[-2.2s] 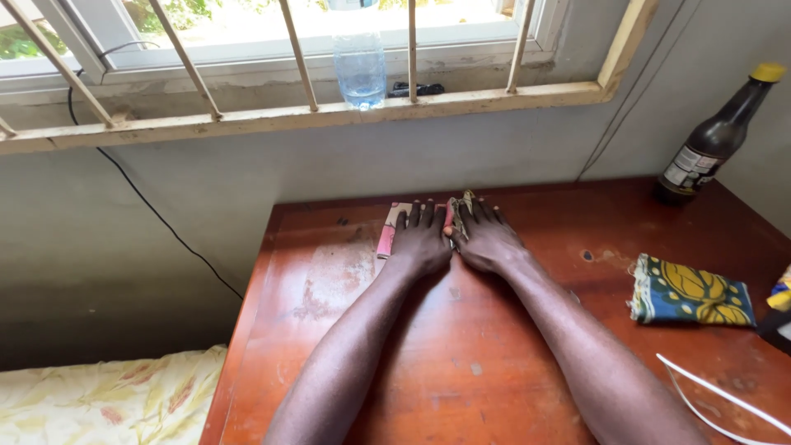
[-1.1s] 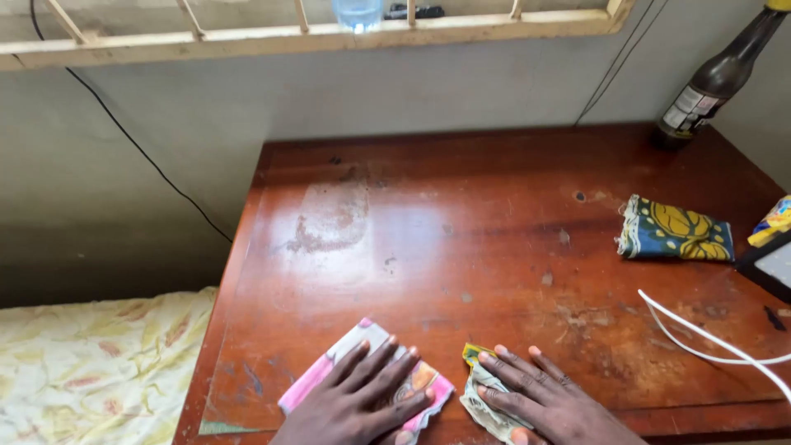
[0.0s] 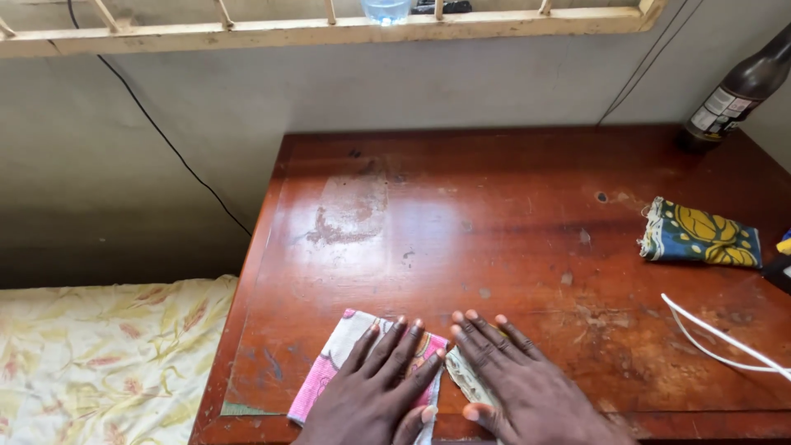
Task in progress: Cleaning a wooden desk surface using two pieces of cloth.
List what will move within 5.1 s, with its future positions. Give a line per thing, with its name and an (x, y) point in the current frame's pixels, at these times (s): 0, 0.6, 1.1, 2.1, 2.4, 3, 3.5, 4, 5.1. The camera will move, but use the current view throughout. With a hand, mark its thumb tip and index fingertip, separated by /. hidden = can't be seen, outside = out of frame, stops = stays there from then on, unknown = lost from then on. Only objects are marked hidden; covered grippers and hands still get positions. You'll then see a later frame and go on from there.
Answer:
pink and white patterned cloth: (368, 377) (309, 373) (296, 360) (304, 357) (363, 368) (290, 319) (280, 356) (329, 292) (339, 333)
frayed off-white and yellow cloth: (480, 381) (521, 337) (551, 352) (553, 338) (493, 340) (520, 290) (557, 337) (474, 267) (522, 258)
left hand: (428, 410)/(434, 347) (368, 376)/(359, 319) (326, 364)/(311, 304) (334, 372)/(328, 322) (388, 384)/(388, 334) (305, 331)/(314, 290) (295, 371)/(311, 350) (344, 301)/(356, 288) (350, 353)/(373, 324)
right hand: (464, 407)/(461, 327) (500, 365)/(517, 286) (529, 356)/(534, 288) (547, 362)/(542, 303) (484, 355)/(483, 300) (524, 308)/(511, 270) (560, 354)/(524, 318) (478, 289)/(458, 253) (538, 276)/(511, 232)

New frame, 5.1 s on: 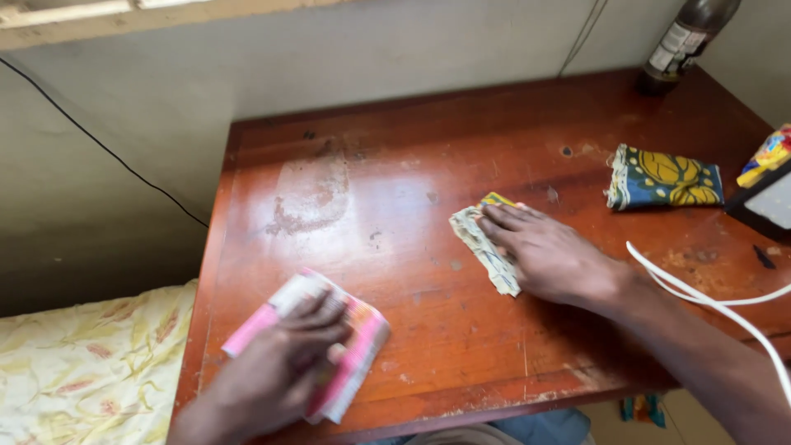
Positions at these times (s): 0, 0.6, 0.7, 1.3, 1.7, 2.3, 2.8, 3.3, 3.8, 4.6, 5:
pink and white patterned cloth: (309, 342) (322, 370) (322, 371) (289, 353) (333, 382) (343, 384) (355, 378) (365, 372) (391, 368) (392, 373) (387, 375)
frayed off-white and yellow cloth: (493, 241) (488, 220) (455, 228) (506, 261) (411, 293) (398, 225) (358, 262) (340, 211) (345, 257) (415, 183) (446, 270)
left hand: (322, 363)/(344, 328) (366, 378)/(359, 339) (364, 377)/(358, 340) (333, 351)/(317, 307) (380, 393)/(363, 339) (385, 397)/(362, 339) (400, 390)/(373, 330) (423, 379)/(384, 328) (449, 379)/(412, 320) (452, 385)/(420, 328) (445, 386)/(415, 327)
right hand: (511, 257)/(480, 215) (505, 243)/(476, 195) (466, 257)/(443, 212) (503, 292)/(488, 245) (407, 347)/(391, 278) (389, 261)/(394, 208) (355, 276)/(339, 236) (327, 225)/(323, 188) (341, 279)/(328, 237) (397, 196)/(405, 158) (445, 296)/(430, 249)

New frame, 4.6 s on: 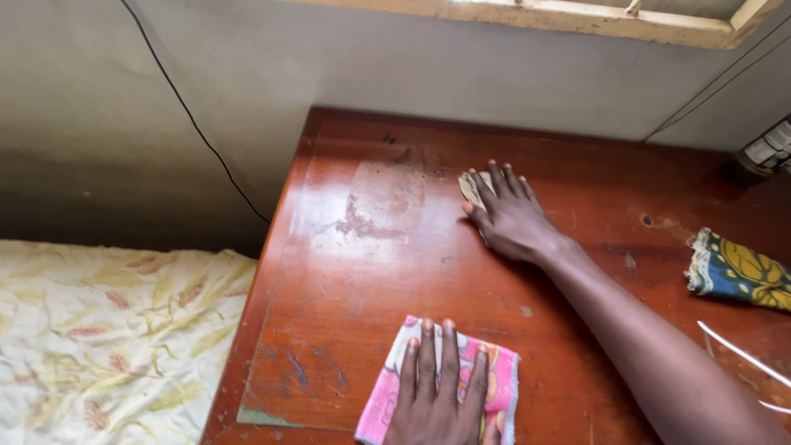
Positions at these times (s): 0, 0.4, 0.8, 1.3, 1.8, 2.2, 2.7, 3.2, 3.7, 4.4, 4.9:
pink and white patterned cloth: (440, 386) (439, 387) (438, 391) (445, 382) (451, 387) (426, 333) (457, 374) (454, 371) (452, 381) (448, 380) (441, 388)
frayed off-white and yellow cloth: (484, 195) (511, 292) (524, 211) (431, 168) (321, 294) (294, 389) (328, 213) (340, 185) (333, 300) (396, 150) (374, 265)
left hand: (502, 411)/(478, 347) (499, 412)/(476, 345) (498, 410)/(473, 346) (496, 400)/(475, 350) (491, 381)/(478, 354) (490, 386)/(485, 355) (496, 382)/(489, 351) (496, 384)/(489, 345) (487, 383)/(484, 358) (493, 388)/(485, 349) (506, 418)/(482, 351)
right hand: (467, 204)/(478, 167) (506, 319)/(494, 266) (508, 222)/(519, 184) (403, 169)/(419, 144) (292, 360)/(274, 279) (307, 436)/(241, 434) (308, 221)/(297, 187) (331, 190)/(324, 176) (342, 339)/(299, 332) (384, 153)/(390, 128) (380, 299)/(347, 262)

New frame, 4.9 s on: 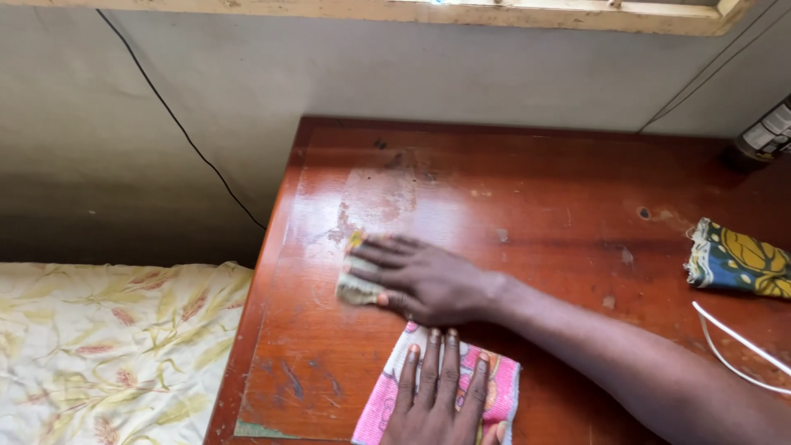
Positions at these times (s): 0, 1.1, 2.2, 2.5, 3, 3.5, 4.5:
pink and white patterned cloth: (439, 389) (432, 392) (428, 392) (427, 390) (427, 391) (429, 393) (526, 407)
frayed off-white and yellow cloth: (368, 269) (510, 203) (593, 323) (569, 243) (528, 200) (568, 353) (612, 363)
left hand: (504, 418)/(478, 351) (491, 416)/(472, 349) (484, 415)/(471, 349) (486, 414)/(471, 348) (484, 411)/(468, 347) (487, 417)/(472, 347) outside/(582, 391)
right hand: (374, 302)/(342, 267) (500, 219)/(501, 180) (589, 350)/(580, 293) (555, 255)/(563, 210) (521, 216)/(527, 177) (556, 398)/(548, 325) (612, 393)/(597, 323)

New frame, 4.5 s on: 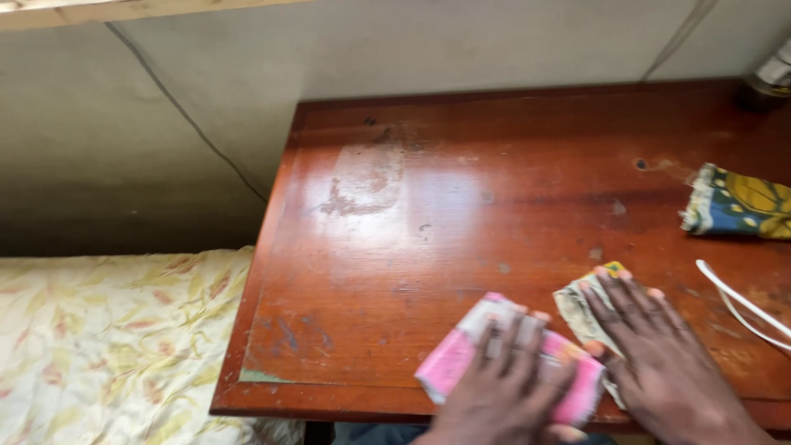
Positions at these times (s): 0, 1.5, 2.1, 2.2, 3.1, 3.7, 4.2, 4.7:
pink and white patterned cloth: (509, 365) (401, 366) (364, 353) (327, 338) (306, 275) (300, 284) (300, 283) (310, 270)
frayed off-white and yellow cloth: (598, 321) (558, 331) stops
left hand: (573, 430)/(565, 348) (440, 371)/(418, 308) (403, 356)/(387, 298) (365, 335)/(350, 280) (324, 272)/(326, 229) (344, 275)/(326, 226) (343, 280)/(304, 233) (351, 268)/(319, 219)
right hand: (597, 351)/(583, 283) (547, 358)/(541, 294) stops

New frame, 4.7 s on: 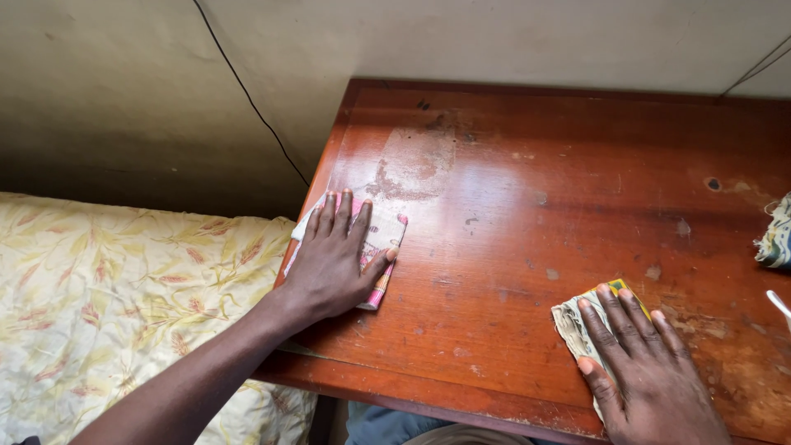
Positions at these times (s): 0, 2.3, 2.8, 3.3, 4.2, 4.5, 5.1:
pink and white patterned cloth: (349, 250) (498, 126) (521, 179) (382, 136) (435, 168) (564, 208) (405, 194)
frayed off-white and yellow cloth: (601, 339) hidden hidden (586, 330) (604, 334) (602, 340) (596, 336)
left hand: (391, 252)/(361, 199) (529, 114)/(493, 86) (547, 178)/(531, 136) (412, 123)/(388, 105) (470, 152)/(430, 124) (590, 213)/(574, 164) (436, 202)/(431, 156)

